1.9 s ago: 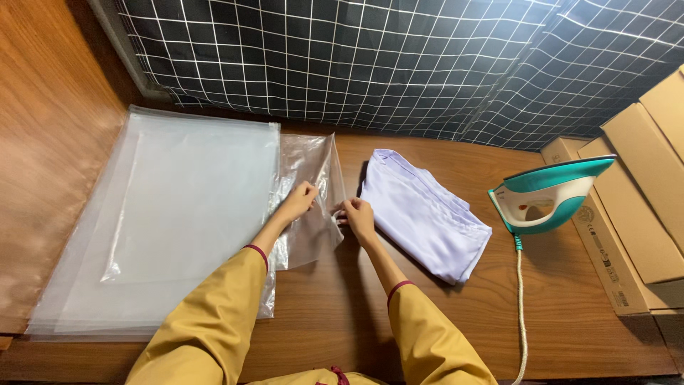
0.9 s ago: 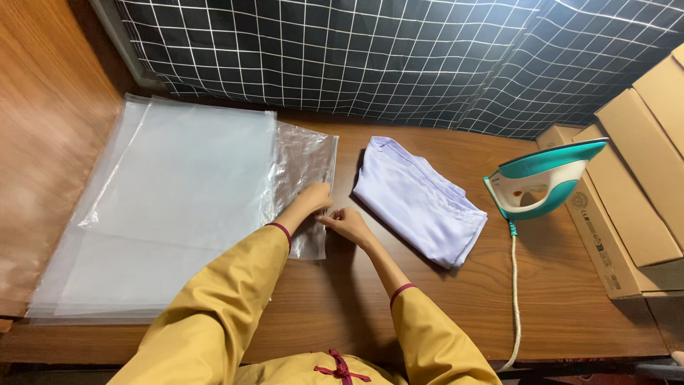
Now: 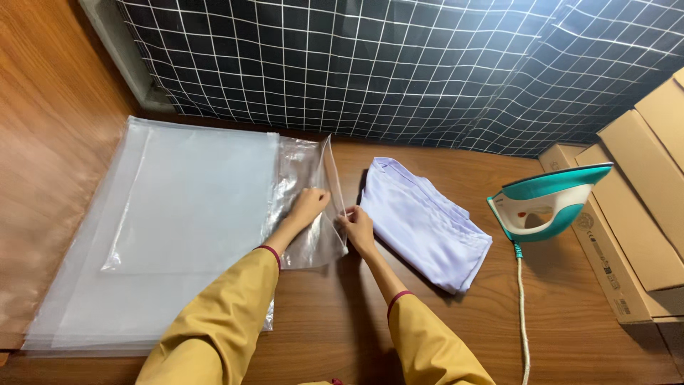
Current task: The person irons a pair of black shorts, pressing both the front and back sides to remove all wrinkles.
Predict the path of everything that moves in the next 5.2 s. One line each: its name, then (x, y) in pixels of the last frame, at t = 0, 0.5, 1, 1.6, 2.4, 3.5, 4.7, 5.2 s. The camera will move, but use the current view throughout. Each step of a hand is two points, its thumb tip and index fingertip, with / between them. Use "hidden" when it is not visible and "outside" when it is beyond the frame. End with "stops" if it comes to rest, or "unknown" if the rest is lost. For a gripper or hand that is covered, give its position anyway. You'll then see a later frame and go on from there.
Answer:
clear plastic zip bag: (230, 200) (229, 197) (233, 199) (231, 195) (220, 194) (231, 196) (250, 196) (270, 191)
folded lavender garment: (423, 224) (427, 222) (427, 214) (389, 211) (380, 218) (357, 214) (313, 221) (293, 190)
left hand: (328, 193)/(325, 204) (320, 199)/(320, 193) (337, 195)/(334, 179) (335, 190)/(333, 169) (327, 192)/(333, 178) (338, 206)/(342, 188) (350, 208)/(359, 192) (365, 208)/(376, 190)
right hand: (338, 216)/(344, 213) (372, 228)/(382, 197) (398, 218)/(391, 196) (355, 225)/(335, 215) (346, 236)/(330, 232) (400, 215)/(414, 215) (355, 214)/(361, 209) (361, 209)/(365, 205)

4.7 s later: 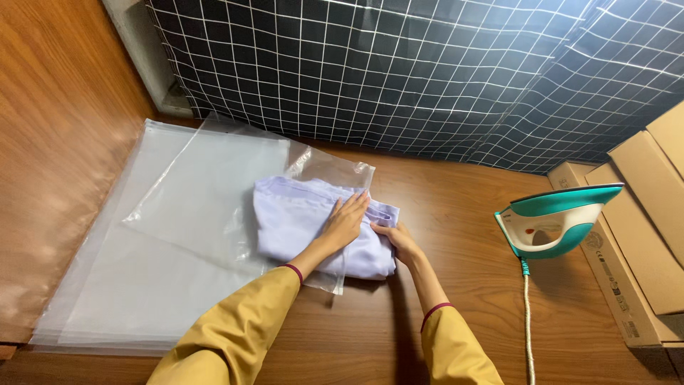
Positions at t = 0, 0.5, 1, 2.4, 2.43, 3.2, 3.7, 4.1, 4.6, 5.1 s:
clear plastic zip bag: (262, 200) (280, 195) (283, 199) (280, 204) (281, 204) (279, 206) (272, 210) (269, 204) stops
folded lavender garment: (323, 227) (303, 195) (282, 195) stops
left hand: (360, 216)/(369, 200) (374, 216)/(386, 199) (380, 221)/(391, 204) (359, 261)/(368, 250) (359, 260)/(367, 250) (351, 282)/(353, 286) (336, 281)/(337, 286) (332, 284)/(332, 289) (328, 277)/(330, 285) (323, 282)/(326, 290)
right hand: (364, 222)/(370, 218) (369, 217)/(374, 213) (362, 202)/(362, 197) (351, 293)/(359, 292) (352, 293)/(358, 292) (348, 279)/(351, 283) (345, 276)/(345, 284) (360, 248)/(358, 256) (362, 232)/(360, 243) (377, 214)/(374, 225)

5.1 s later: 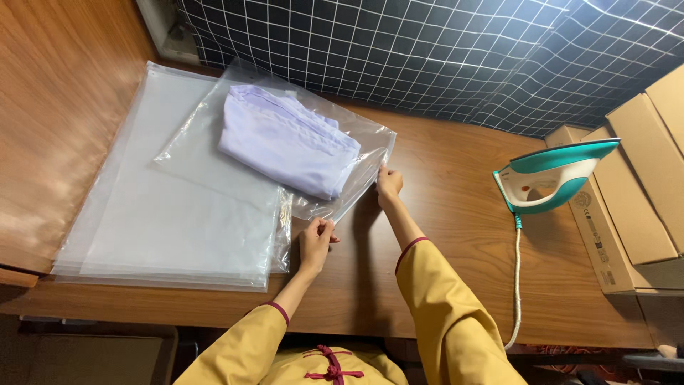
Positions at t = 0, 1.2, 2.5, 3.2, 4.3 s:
clear plastic zip bag: (280, 143) (317, 151) (334, 157) (345, 133) (345, 133)
folded lavender garment: (287, 141) (325, 144) (311, 150) (324, 124) (324, 124)
left hand: (331, 223)/(334, 230) (370, 193)/(370, 212) (373, 191)/(371, 174) (139, 338)/(159, 324) unknown
right hand: (380, 166)/(377, 177) (389, 188)/(389, 175) (392, 191)/(397, 176) (246, 306)/(239, 307) unknown

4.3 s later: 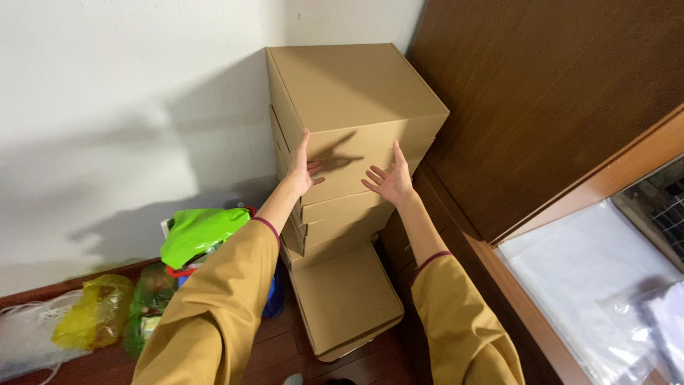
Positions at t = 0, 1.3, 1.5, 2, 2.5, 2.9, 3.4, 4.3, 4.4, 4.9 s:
brown cardboard mailer box: (356, 102) (419, 231) (473, 323) outside outside outside outside outside outside outside
left hand: (307, 129)/(305, 151) (302, 273)/(309, 257) (400, 332)/(373, 309) (570, 383)/(535, 365) (663, 297)/(614, 305) (664, 265)/(607, 282) outside/(626, 284) outside/(619, 296) outside/(625, 297) (674, 283)/(609, 293)
right hand: (395, 141)/(390, 165) (495, 288)/(479, 285) (564, 376)/(536, 364) outside outside outside outside outside outside outside

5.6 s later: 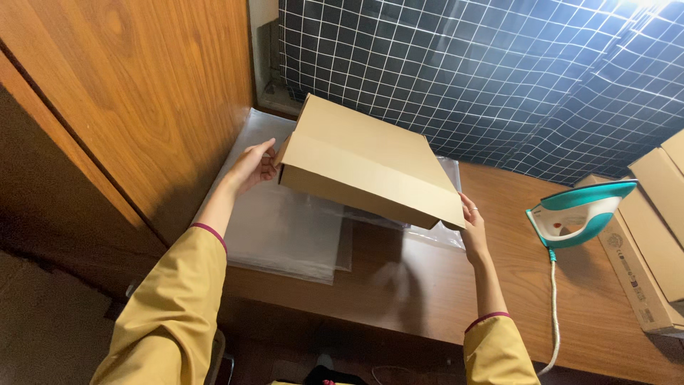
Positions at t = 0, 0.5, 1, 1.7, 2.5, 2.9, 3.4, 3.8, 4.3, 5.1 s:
clear plastic zip bag: (447, 182) (447, 182) (447, 182) (447, 182) (447, 182) (447, 182) (439, 190) (434, 200) (478, 207) (482, 204)
folded lavender garment: hidden hidden hidden hidden hidden hidden hidden (418, 202) (458, 204) (464, 199)
brown cardboard mailer box: (366, 169) (367, 162) (374, 167) (357, 172) (336, 152) (332, 169) (347, 163) (331, 176) stops
left hand: (275, 140)/(276, 155) (271, 141)/(273, 142) (278, 123)/(286, 127) (283, 134)/(270, 121) (264, 102)/(255, 113) (268, 131)/(235, 132) (425, 185)/(398, 192) (403, 200)/(391, 197) (436, 219)/(431, 200) (466, 218)/(460, 217)
right hand: (453, 215)/(460, 193) (453, 197)/(449, 187) (457, 187)/(473, 170) (450, 137)/(447, 143) (413, 122)/(416, 129) (413, 167)/(415, 170) (441, 211)/(468, 213) (476, 228)/(477, 231) (492, 231)/(503, 226) (475, 225)/(483, 227)

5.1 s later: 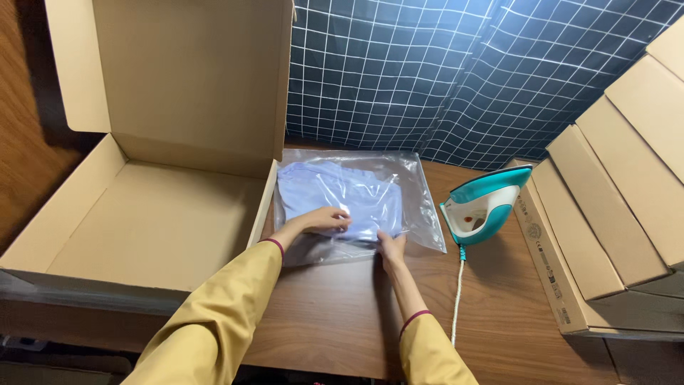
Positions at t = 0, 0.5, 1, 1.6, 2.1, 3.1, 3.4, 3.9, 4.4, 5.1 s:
clear plastic zip bag: (351, 206) (361, 251) (350, 253) (347, 249) (357, 243) (353, 255) (326, 221) (136, 211) (129, 223) (65, 223)
folded lavender garment: (340, 201) (362, 257) (353, 271) (343, 276) (354, 251) (352, 260) (339, 220) (198, 200) (178, 220) (153, 227)
left hand: (351, 222)/(351, 220) (331, 213)/(316, 205) (326, 199)/(298, 190) (322, 211)/(320, 193) (331, 179)/(322, 176) (324, 194)/(321, 198) (283, 150)/(286, 154) (108, 193)/(114, 195) (126, 254)/(132, 250) (125, 218)/(130, 204)
right hand: (375, 227)/(388, 227) (418, 224)/(431, 226) (400, 217)/(413, 219) (401, 237)/(403, 222) (428, 206)/(439, 214) (408, 230)/(416, 231) (396, 178)/(401, 175) (195, 118)/(210, 97) (151, 153)/(153, 136) (149, 207)/(171, 184)

